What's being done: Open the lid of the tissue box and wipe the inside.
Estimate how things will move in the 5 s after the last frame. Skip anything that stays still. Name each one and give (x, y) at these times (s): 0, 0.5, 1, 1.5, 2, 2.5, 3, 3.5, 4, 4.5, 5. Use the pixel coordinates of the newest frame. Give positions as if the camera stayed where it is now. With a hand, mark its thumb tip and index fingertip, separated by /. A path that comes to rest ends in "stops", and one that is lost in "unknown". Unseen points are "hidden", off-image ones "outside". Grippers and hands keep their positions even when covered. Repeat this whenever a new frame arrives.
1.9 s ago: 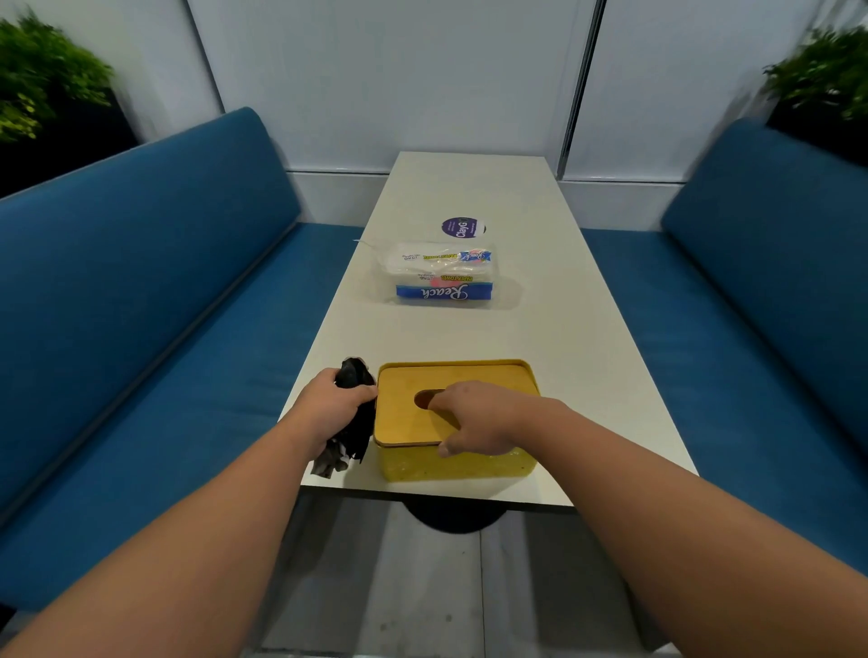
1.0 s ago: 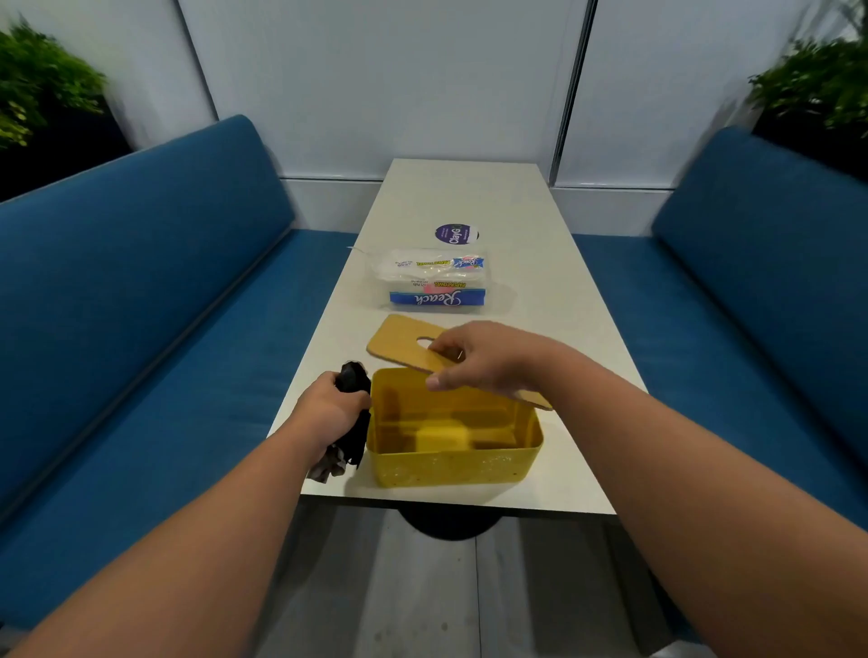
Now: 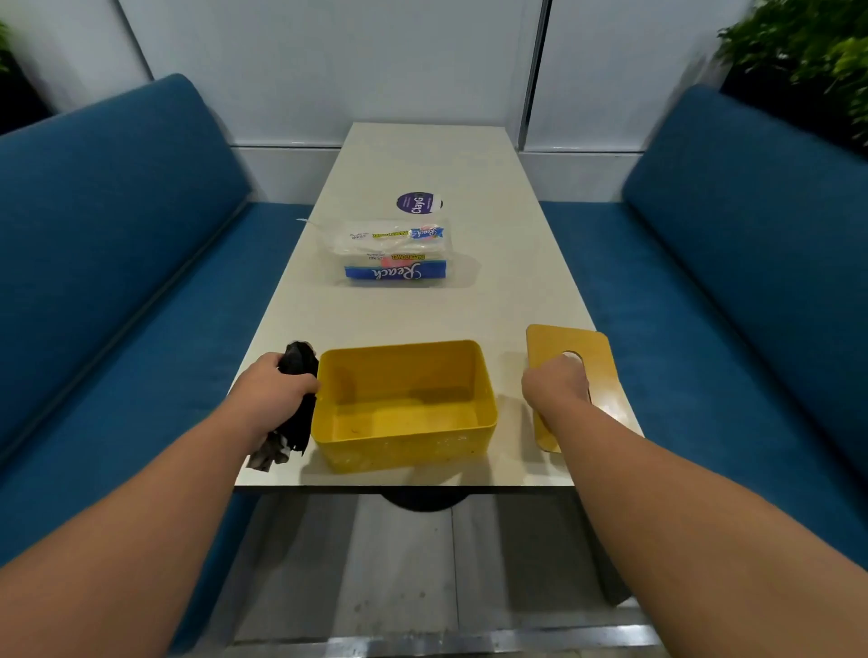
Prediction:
yellow plastic tissue box: (406, 404) (406, 404) (406, 404) (406, 404) (406, 404) (435, 444) (394, 455) (393, 458) (397, 464) stops
wooden slotted lid: (579, 384) (578, 400) (579, 403) (572, 440) stops
black and patterned rag: (292, 410) (292, 408) (291, 409) (288, 407) (258, 429) (291, 536) (332, 552) (348, 535) (358, 544) (385, 497) (375, 498)
left hand: (318, 382)/(299, 368) (318, 381)/(300, 366) (317, 382)/(299, 365) (315, 373)/(295, 363) (271, 362)/(267, 381) (282, 475)/(284, 483) (300, 486)/(308, 486) (312, 473)/(317, 471) (304, 476)/(318, 477) (314, 449)/(317, 451) (308, 450)/(316, 453)
right hand: (541, 378)/(547, 385) (538, 394)/(564, 387) (561, 391)/(566, 393) (496, 326)/(513, 316) (406, 428)/(400, 339) (400, 433)/(398, 347) (396, 436)/(404, 350) stops

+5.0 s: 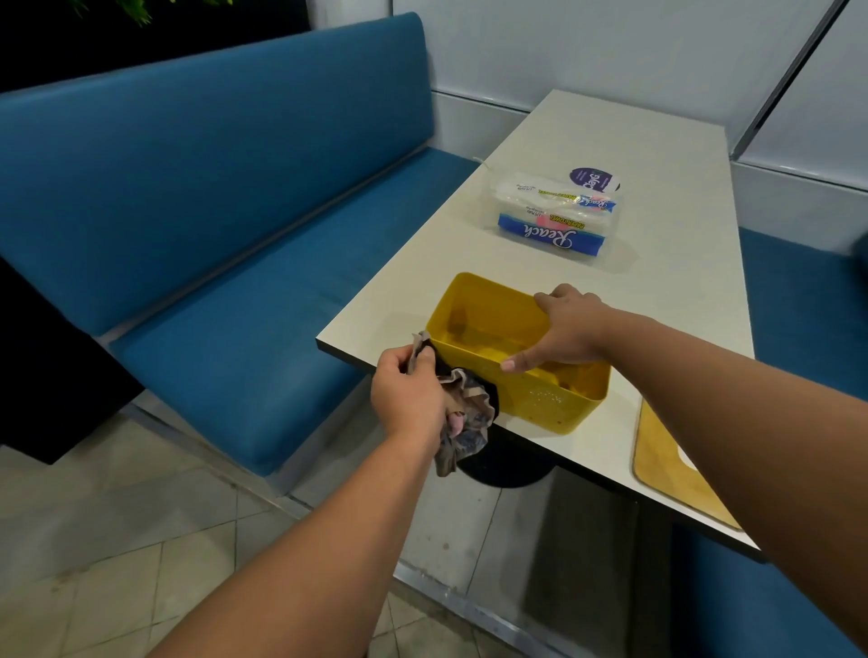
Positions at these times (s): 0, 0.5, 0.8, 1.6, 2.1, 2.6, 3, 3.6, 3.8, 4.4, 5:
black and patterned rag: (461, 410) (462, 419) (436, 443) (446, 430) (457, 411) (445, 440) (476, 432) (471, 434) (476, 431) (467, 440) (459, 446)
left hand: (422, 343)/(427, 348) (419, 350)/(425, 358) (403, 381)/(409, 385) (413, 367)/(418, 367) (417, 347)/(419, 344) (414, 378)/(414, 378) (427, 374)/(428, 378) (435, 364)/(434, 367) (440, 361)/(438, 364) (425, 378)/(427, 383) (423, 379)/(423, 384)

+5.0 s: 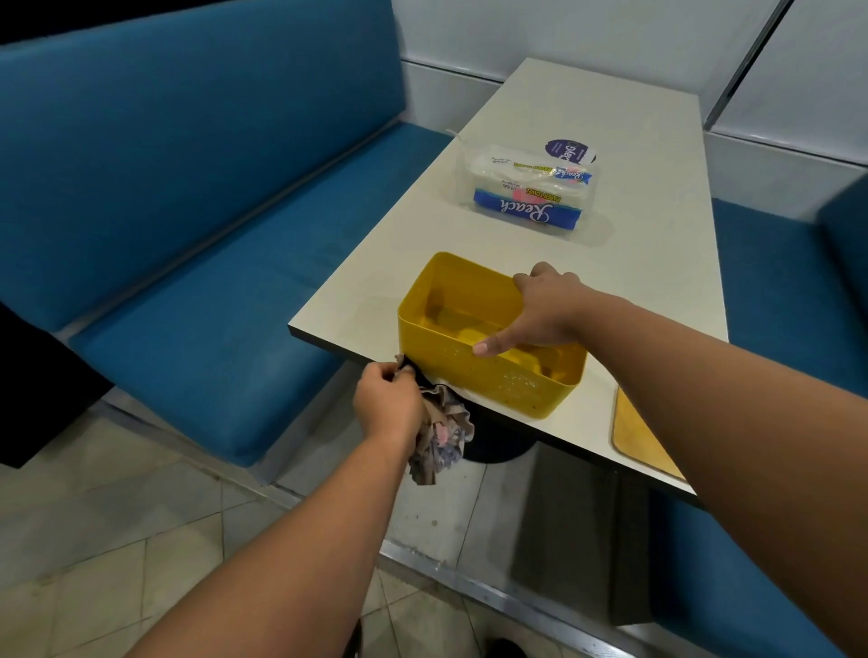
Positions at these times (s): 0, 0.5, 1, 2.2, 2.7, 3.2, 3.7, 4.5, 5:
black and patterned rag: (441, 427) (462, 439) (415, 447) (431, 386) (467, 370) (440, 436) (457, 438) (477, 459) (467, 437)
left hand: (401, 362)/(401, 366) (430, 365)/(432, 371) (411, 373)/(415, 373) (434, 344)/(423, 348) (477, 354)/(464, 356) (428, 360)/(423, 367) (435, 357)/(430, 366) (457, 384)/(453, 389) (442, 363)/(438, 369)

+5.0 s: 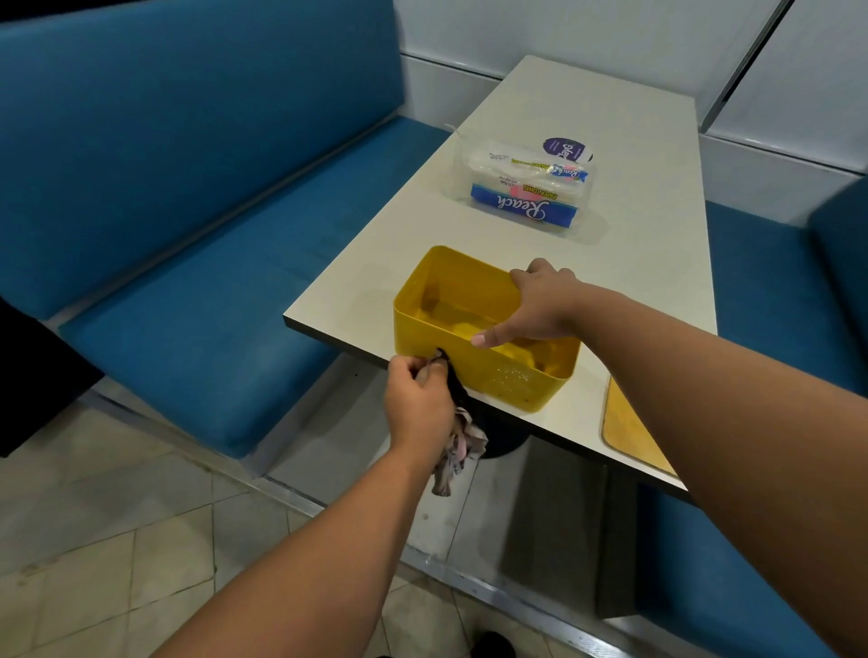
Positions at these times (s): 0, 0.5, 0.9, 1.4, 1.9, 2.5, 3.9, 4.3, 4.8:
black and patterned rag: (460, 429) (478, 428) (473, 426) (473, 439) (481, 439) (488, 460) (450, 465) (485, 479) (555, 492)
left hand: (436, 355)/(433, 361) (470, 361)/(464, 365) (465, 355)/(458, 362) (472, 366)/(462, 372) (481, 362)/(472, 371) (477, 387)/(470, 393) (443, 381)/(438, 389) (464, 394)/(467, 404) (527, 413)/(534, 410)

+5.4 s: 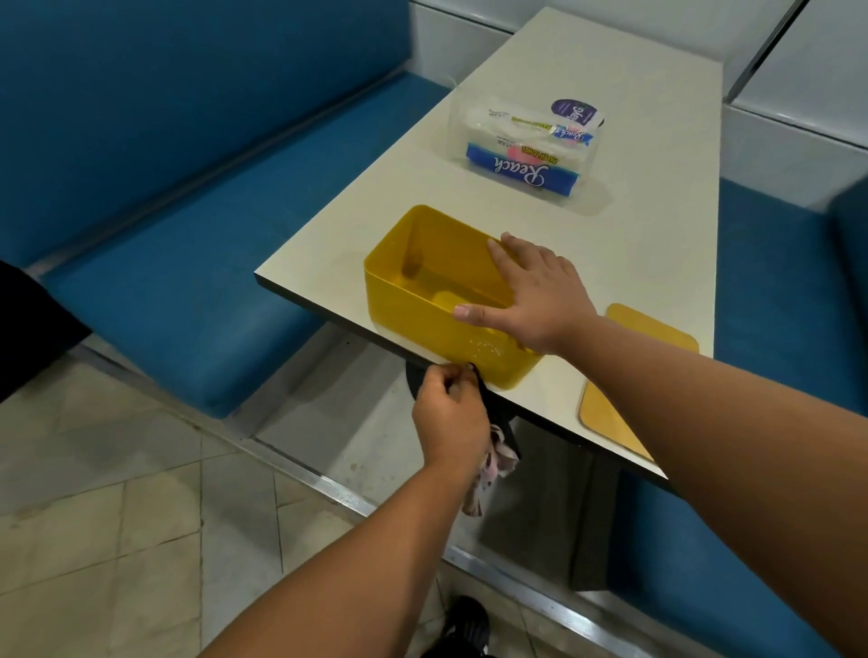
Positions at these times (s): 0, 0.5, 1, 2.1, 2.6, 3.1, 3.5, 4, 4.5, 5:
black and patterned rag: (494, 445) (480, 418) (477, 424) (485, 438) (511, 458) (536, 453) (531, 462) (510, 448) (522, 447) (538, 451)
left hand: (464, 366)/(470, 367) (452, 338)/(457, 344) (459, 340)/(463, 346) (461, 359)/(465, 360) (499, 375)/(504, 378) (513, 359)/(515, 365) (521, 373)/(518, 377) (495, 358)/(494, 358) (503, 360)/(505, 361) (508, 360)/(509, 359)

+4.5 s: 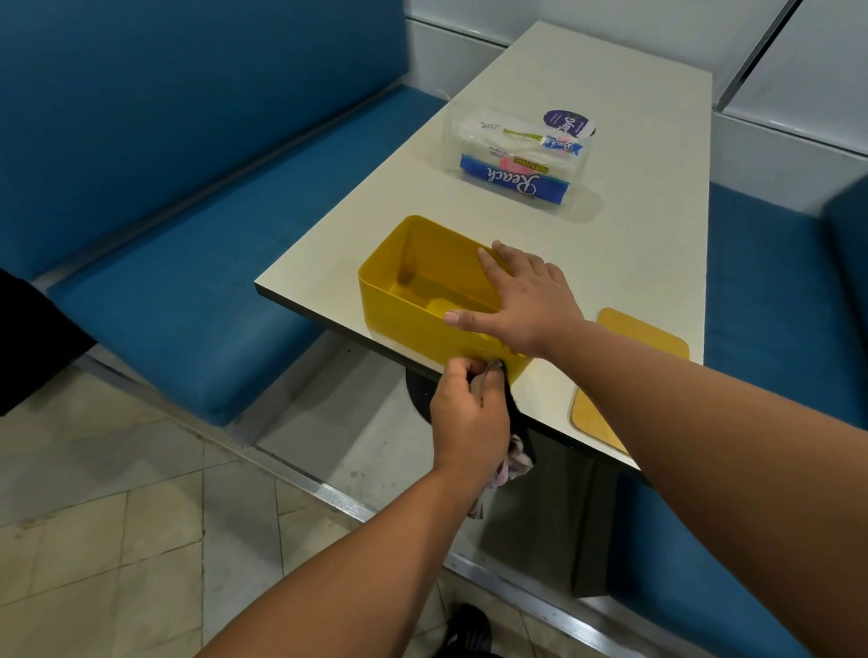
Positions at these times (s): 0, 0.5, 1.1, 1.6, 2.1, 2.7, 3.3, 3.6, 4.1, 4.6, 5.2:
yellow plastic tissue box: (443, 301) (444, 302) (444, 300) (444, 300) (444, 303) (446, 303) (445, 305) (449, 305) (455, 285) (448, 290) (447, 273)
black and patterned rag: (513, 448) (528, 451) (526, 430) (539, 429) (407, 364) (403, 344) (455, 388) (364, 378) (298, 375) (321, 380) (324, 397)
left hand: (494, 363)/(496, 364) (498, 364)/(499, 362) (467, 348)/(468, 354) (466, 347)/(474, 357) (372, 329)/(356, 317) (379, 305)/(370, 297) (455, 385)/(459, 372) (355, 340)/(353, 329) (294, 334)/(289, 324) (310, 332)/(301, 323) (317, 340)/(312, 333)
right hand: (449, 312)/(480, 246) (450, 312)/(480, 246) (449, 311)/(480, 246) (450, 311)/(480, 246) (448, 312)/(478, 246) (452, 310)/(472, 248) (450, 312)/(475, 245) (422, 318)/(452, 227) (456, 326)/(419, 200) (506, 311)/(406, 244) (412, 308)/(444, 333)

